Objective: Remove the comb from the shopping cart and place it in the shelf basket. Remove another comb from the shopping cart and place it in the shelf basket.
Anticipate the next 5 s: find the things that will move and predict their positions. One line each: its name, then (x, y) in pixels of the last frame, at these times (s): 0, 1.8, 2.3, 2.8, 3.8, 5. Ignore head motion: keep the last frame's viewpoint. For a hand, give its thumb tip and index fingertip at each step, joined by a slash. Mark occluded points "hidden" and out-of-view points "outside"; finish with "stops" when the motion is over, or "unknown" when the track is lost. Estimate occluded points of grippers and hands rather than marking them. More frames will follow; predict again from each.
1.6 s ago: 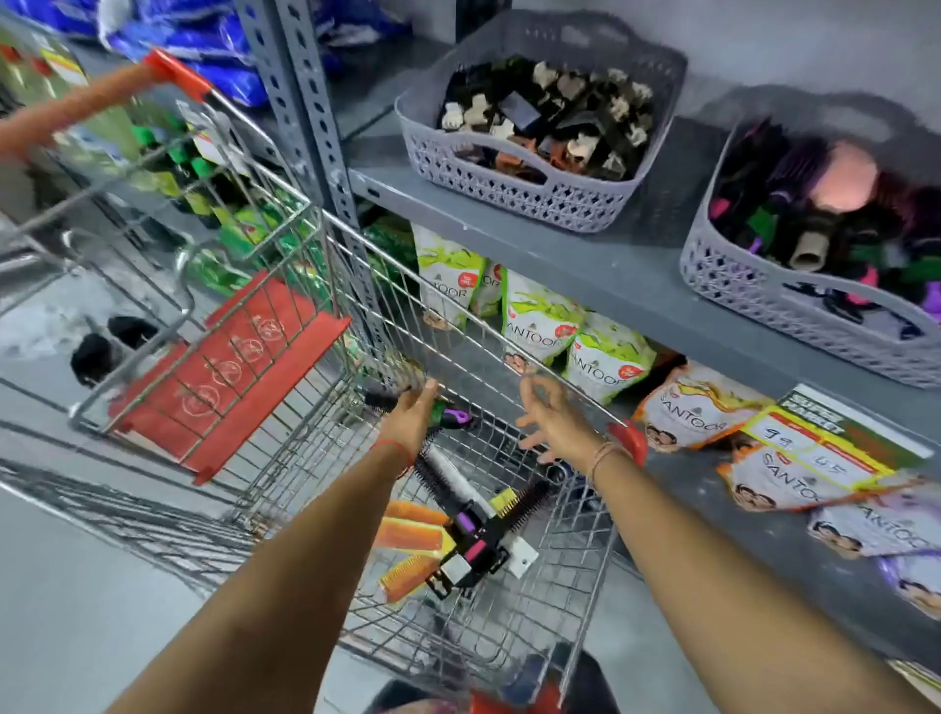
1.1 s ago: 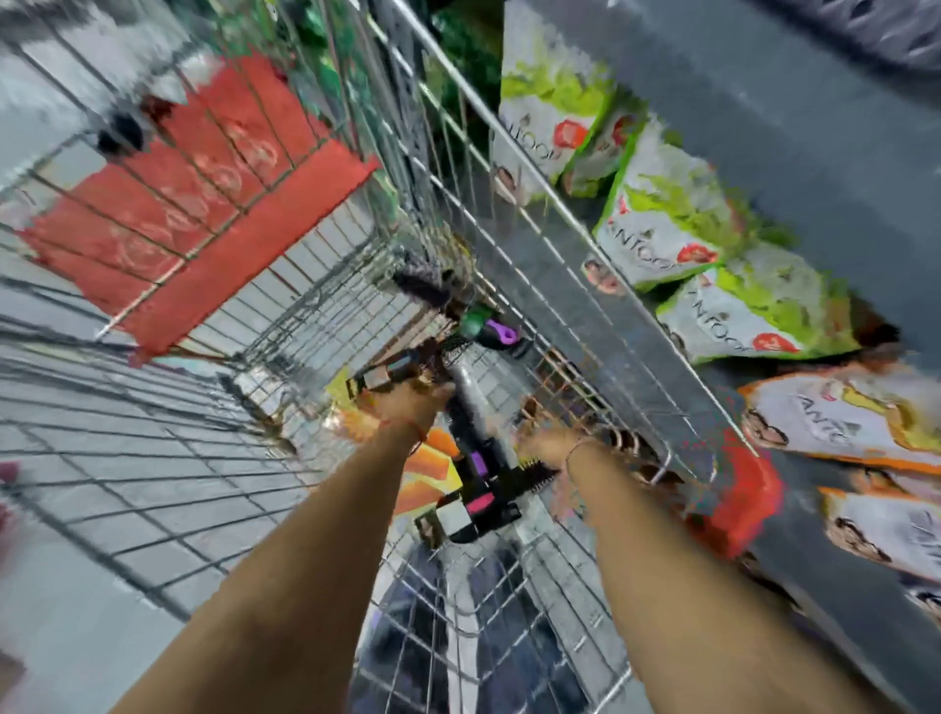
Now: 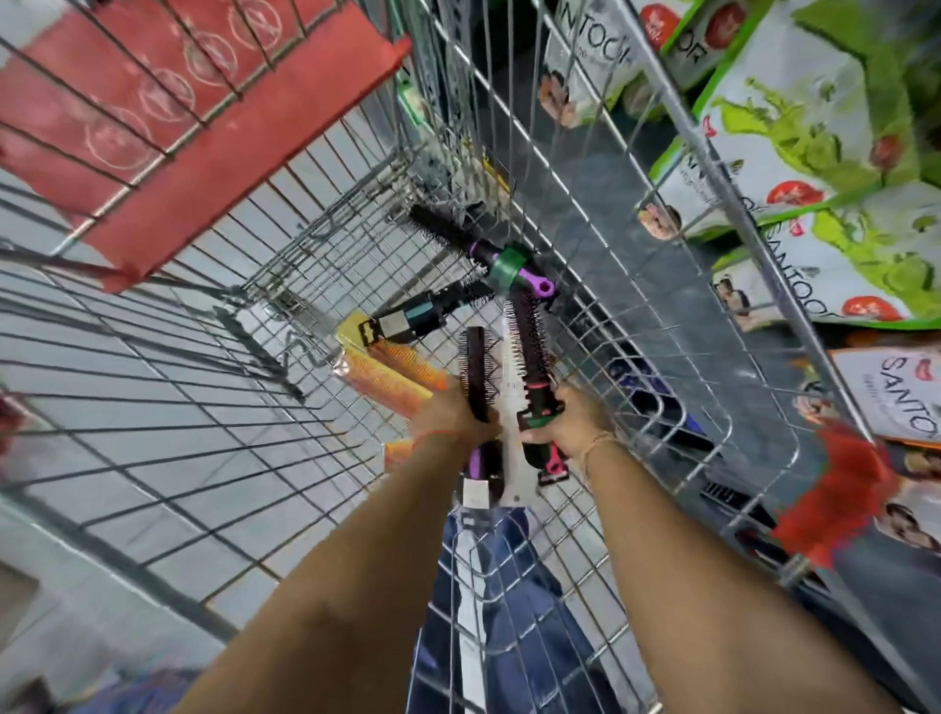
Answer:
round black hairbrush with light blue handle: (429, 309) (429, 309) (429, 309) (429, 309) (429, 309) (437, 341)
round black hairbrush with purple handle: (485, 256) (485, 256) (485, 256) (485, 256) (485, 256) (488, 278)

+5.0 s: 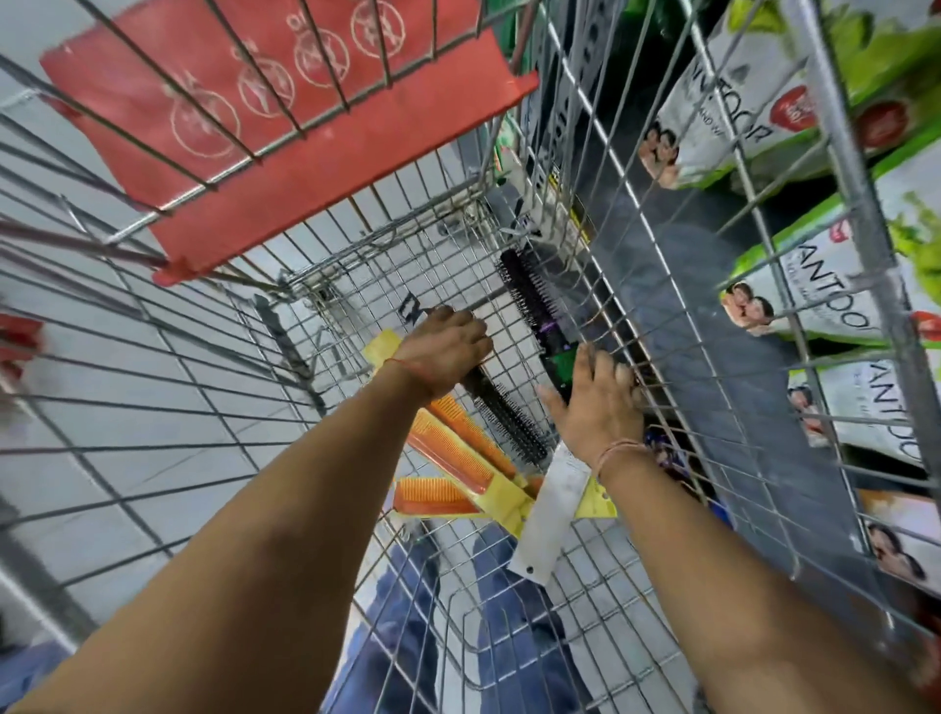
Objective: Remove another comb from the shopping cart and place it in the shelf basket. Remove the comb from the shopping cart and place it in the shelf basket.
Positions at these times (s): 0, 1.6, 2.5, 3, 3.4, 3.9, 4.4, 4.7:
round black hairbrush with light blue handle: (479, 386) (471, 335) hidden hidden hidden hidden hidden hidden
round black hairbrush with purple handle: (544, 327) (538, 350) hidden hidden hidden hidden hidden hidden
left hand: (464, 351)/(487, 332) (478, 372)/(466, 370) unknown
right hand: (545, 379)/(587, 341) (526, 391)/(542, 378) unknown

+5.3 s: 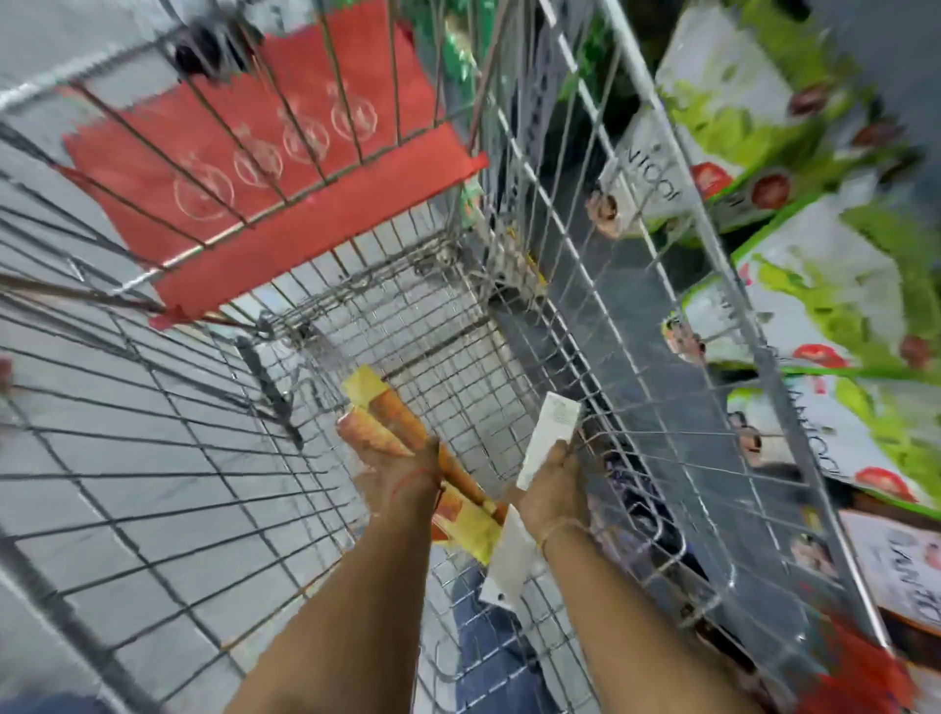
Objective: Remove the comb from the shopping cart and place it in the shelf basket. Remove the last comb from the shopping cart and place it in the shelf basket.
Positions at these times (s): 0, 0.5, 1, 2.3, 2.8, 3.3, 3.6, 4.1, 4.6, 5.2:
orange comb in yellow packet: (415, 478) (419, 430) (438, 394) outside hidden hidden hidden hidden hidden hidden
orange comb in yellow packet with white back: (531, 498) (495, 393) (504, 408) hidden hidden hidden hidden hidden hidden hidden
left hand: (427, 437)/(368, 448) (434, 427)/(386, 414) (436, 396)/(415, 395) unknown
right hand: (508, 477)/(559, 445) (507, 428)/(523, 405) (513, 436)/(549, 445) unknown

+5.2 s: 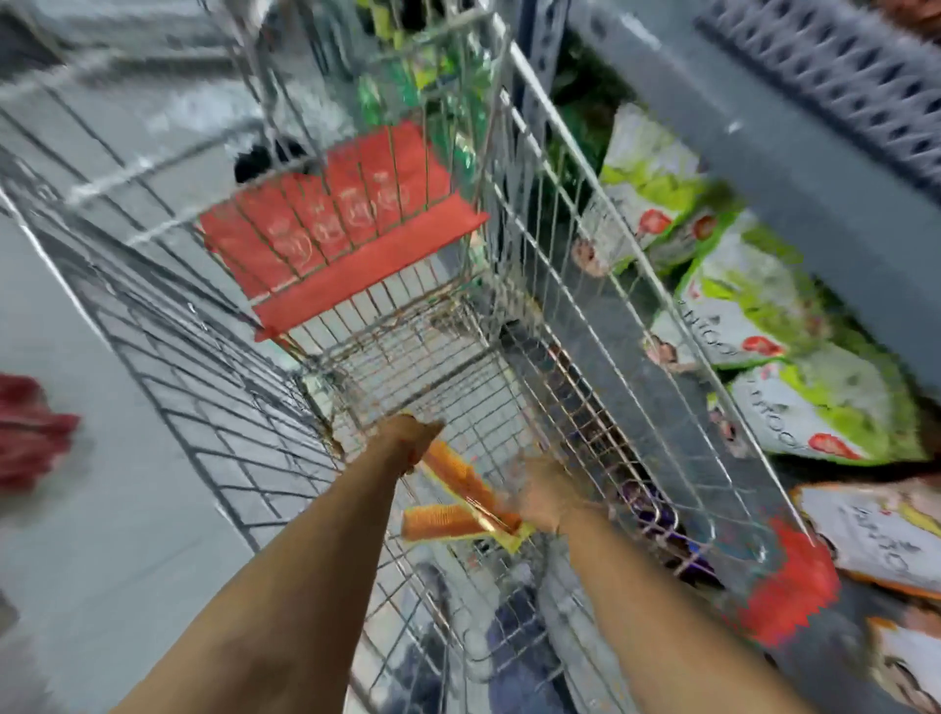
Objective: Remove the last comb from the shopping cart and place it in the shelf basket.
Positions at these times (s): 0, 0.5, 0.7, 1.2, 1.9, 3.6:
orange comb in yellow packet: (456, 474) (434, 481) (417, 445) (458, 459) (528, 357) hidden
orange comb in yellow packet: (468, 523) (509, 516) (511, 495) (531, 435) (667, 371) hidden
left hand: (440, 421)/(428, 444) (447, 470)/(400, 455) (412, 436)/(391, 433) (463, 465)/(432, 455) (516, 439)/(543, 433) unknown
right hand: (486, 508)/(508, 479) (560, 505)/(522, 480) (557, 491)/(535, 483) (521, 470)/(555, 445) (567, 427)/(583, 433) unknown

